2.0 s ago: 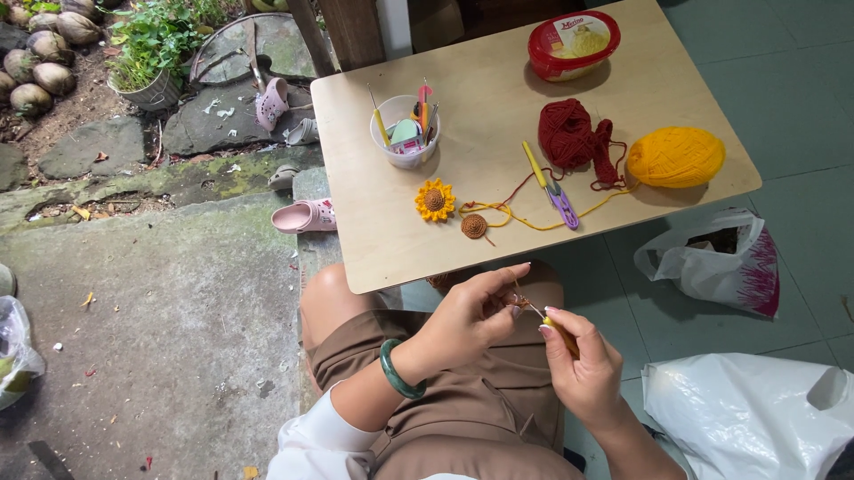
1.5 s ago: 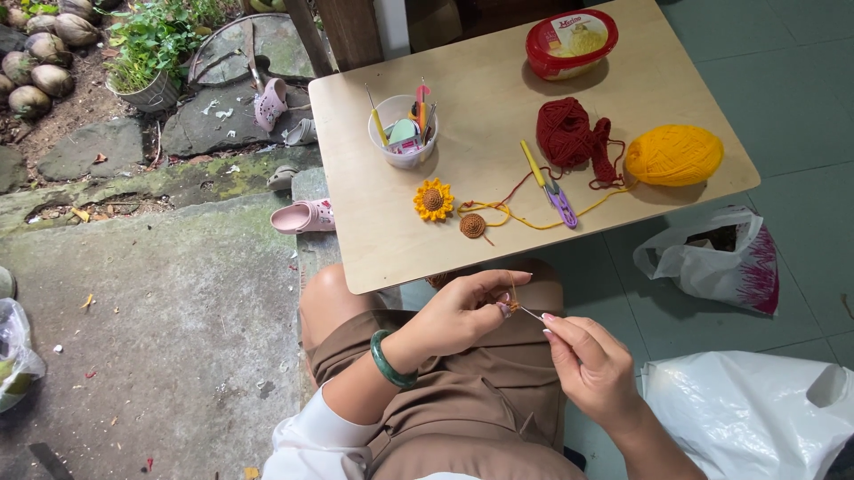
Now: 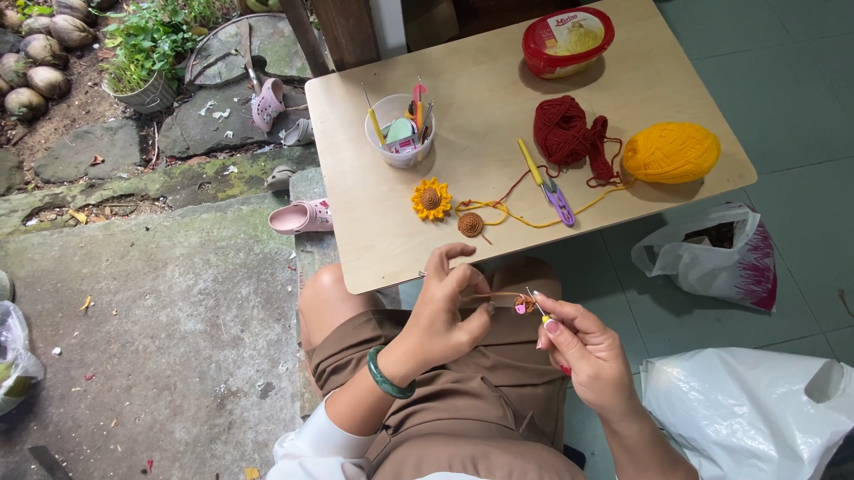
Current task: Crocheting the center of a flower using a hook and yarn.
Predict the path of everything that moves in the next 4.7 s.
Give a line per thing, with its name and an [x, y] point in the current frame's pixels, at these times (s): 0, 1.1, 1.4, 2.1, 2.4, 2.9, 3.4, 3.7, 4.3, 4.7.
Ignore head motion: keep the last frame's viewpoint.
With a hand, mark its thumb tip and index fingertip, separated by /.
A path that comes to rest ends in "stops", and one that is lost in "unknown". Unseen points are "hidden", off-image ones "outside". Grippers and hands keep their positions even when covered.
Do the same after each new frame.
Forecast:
yellow-handled crochet hook: [546, 319] [527, 314] [517, 305] [499, 314] hidden hidden hidden [525, 337] [532, 324] [536, 316]
small brown crochet piece with yarn: [526, 304] [507, 301] [498, 291] [484, 300] [474, 296] [477, 293] [487, 303] [509, 328] [493, 356] [498, 302]
small pink stitch marker: [520, 309] hidden hidden [406, 246] stops
left hand: [485, 306]/[483, 295] [460, 272]/[461, 274] [420, 255]/[419, 256] [478, 304]/[474, 286] [471, 302]/[472, 291] [471, 305]/[468, 297] [480, 317]/[476, 312] [476, 343]/[468, 326] [442, 308]/[459, 301] [439, 312]/[427, 320]
right hand: [551, 328]/[538, 299] [531, 321]/[519, 295] [519, 311]/[509, 285] [503, 323]/[492, 298] [503, 332]/[483, 306] [511, 327]/[489, 304] [507, 333]/[496, 311] [528, 349]/[521, 329] [526, 364]/[503, 356] [548, 317]/[508, 305]

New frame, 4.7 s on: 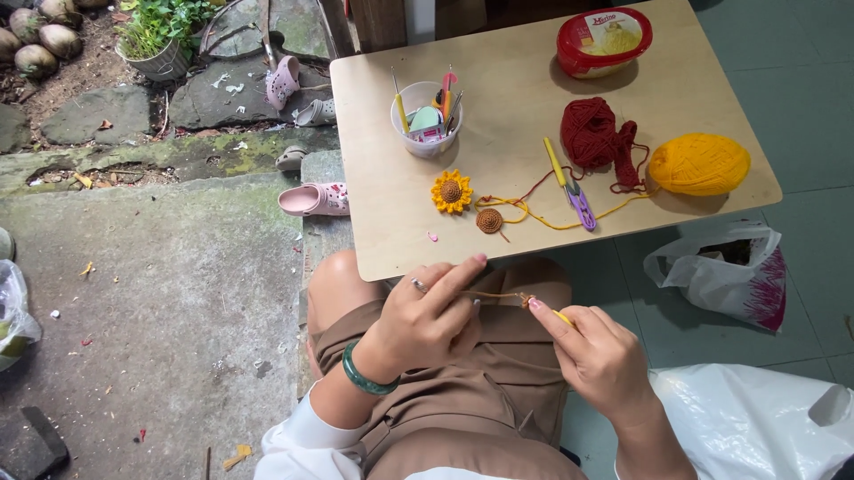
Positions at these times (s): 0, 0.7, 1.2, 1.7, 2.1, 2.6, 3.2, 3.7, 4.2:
yellow-handled crochet hook: [560, 317] [567, 320] [541, 311] [534, 311] [523, 294] [527, 299] [539, 321] stops
small brown crochet piece with yarn: [526, 300] [531, 302] [529, 297] [525, 298] [510, 285] [511, 282] [520, 297] [521, 296] [532, 305]
left hand: [468, 305]/[454, 312] [505, 298]/[519, 274] [515, 303]/[530, 276] [523, 299]/[520, 265] [506, 291]/[510, 262] [501, 287]/[516, 263] [518, 301]/[532, 277] [519, 297]/[529, 274] [521, 303]/[535, 267]
right hand: [572, 319]/[534, 303] [579, 319]/[541, 307] [545, 322]/[544, 299] [536, 320]/[535, 295] [540, 311]/[530, 291] [542, 320]/[531, 299] [544, 324]/[530, 295] [541, 325]/[525, 296] [545, 320]/[543, 301]

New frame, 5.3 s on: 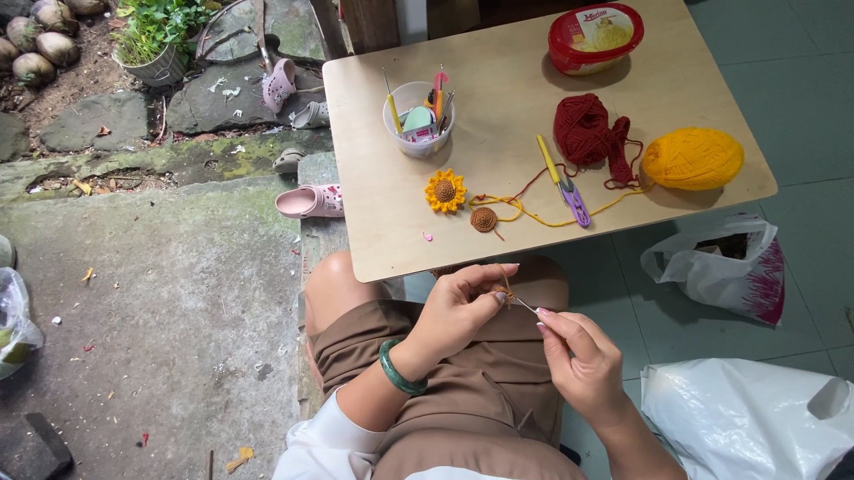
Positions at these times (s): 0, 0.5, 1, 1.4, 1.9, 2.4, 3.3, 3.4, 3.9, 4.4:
yellow-handled crochet hook: [536, 312] [545, 327] [540, 317] [529, 311] [517, 311] [519, 291] [387, 243] [390, 239] [430, 239] [471, 251]
small brown crochet piece with yarn: [504, 295] [529, 314] [521, 307] [509, 297] [502, 305] [477, 300] [383, 284] [386, 286] [411, 282] [435, 291]
small pink stitch marker: [428, 236] [428, 236] [428, 236] [428, 236] [428, 236] [428, 236] [434, 255] [435, 257] [439, 268] [427, 299]
left hand: [501, 294]/[518, 269] [526, 314]/[537, 287] [505, 308]/[525, 277] [496, 305]/[505, 275] [499, 307]/[503, 272] [482, 311]/[487, 295] [374, 276]/[377, 276] [377, 274]/[380, 273] [404, 271]/[408, 277] [435, 280]/[438, 286]
right hand: [544, 327]/[541, 316] [549, 324]/[531, 297] [544, 317]/[532, 296] [534, 311]/[522, 286] [521, 311]/[511, 289] [511, 293]/[499, 291] [417, 265]/[423, 232] [421, 271]/[424, 239] [443, 266]/[449, 265] [433, 303]/[427, 301]

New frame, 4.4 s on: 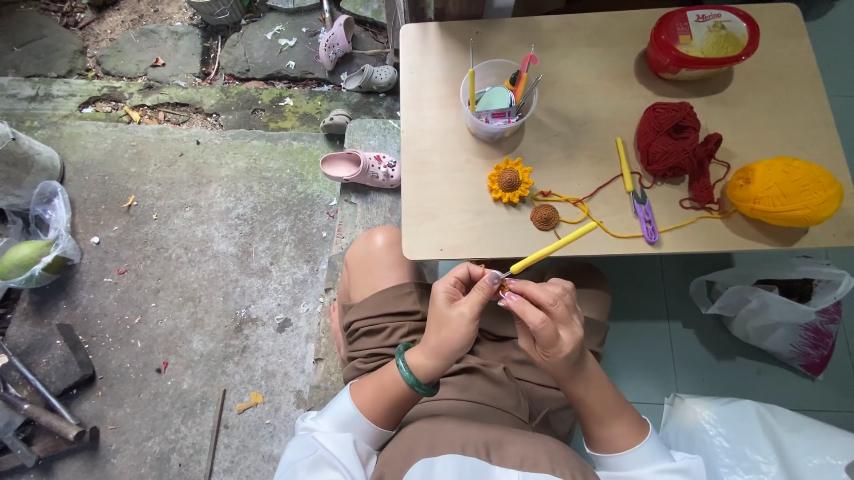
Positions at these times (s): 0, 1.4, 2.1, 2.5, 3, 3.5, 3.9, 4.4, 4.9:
yellow-handled crochet hook: [544, 252] [546, 249] [554, 279] [565, 289] [578, 296] [583, 304] [579, 303] [590, 325] [598, 342]
small brown crochet piece with yarn: [503, 287] [519, 294] [520, 304] [520, 306] [523, 303] [526, 303] [525, 307] [544, 306] [551, 313]
small pink stitch marker: [507, 296] [529, 295] [531, 310] [528, 308] [529, 307] [530, 305] [529, 306] [550, 307] [558, 317]
left hand: [500, 274]/[501, 281] [514, 278]/[519, 281] [515, 282]/[518, 288] [520, 287]/[524, 291] [518, 294]/[524, 296] [520, 295]/[522, 300] [528, 291]/[527, 296] [539, 322]/[549, 285] [547, 313]/[558, 282]
right hand: [504, 300]/[501, 297] [528, 295]/[535, 300] [528, 312]/[530, 310] [527, 312]/[525, 314] [522, 313]/[530, 311] [521, 310]/[539, 309] [538, 316]/[562, 283] [576, 321]/[585, 319] [570, 331]/[585, 325]

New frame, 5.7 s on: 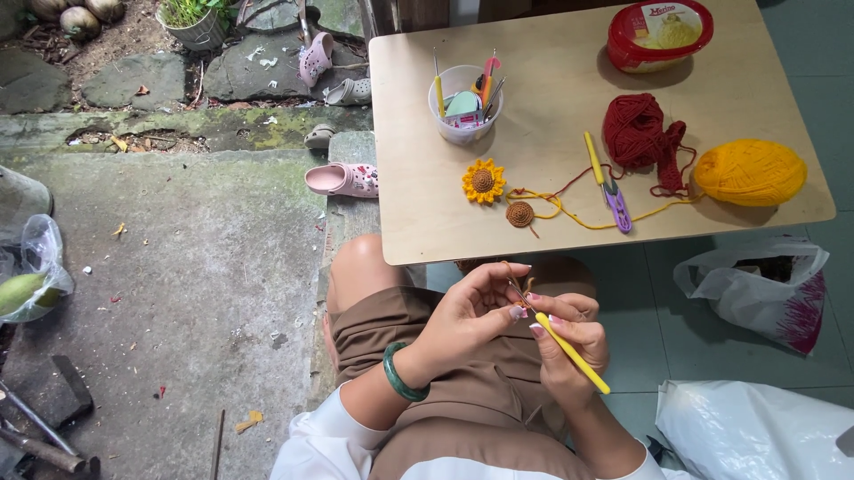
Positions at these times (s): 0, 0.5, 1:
yellow-handled crochet hook: [560, 341] [566, 339] [570, 324]
right hand: [534, 325]/[547, 325] [538, 327]/[554, 325] [549, 323]/[566, 321]

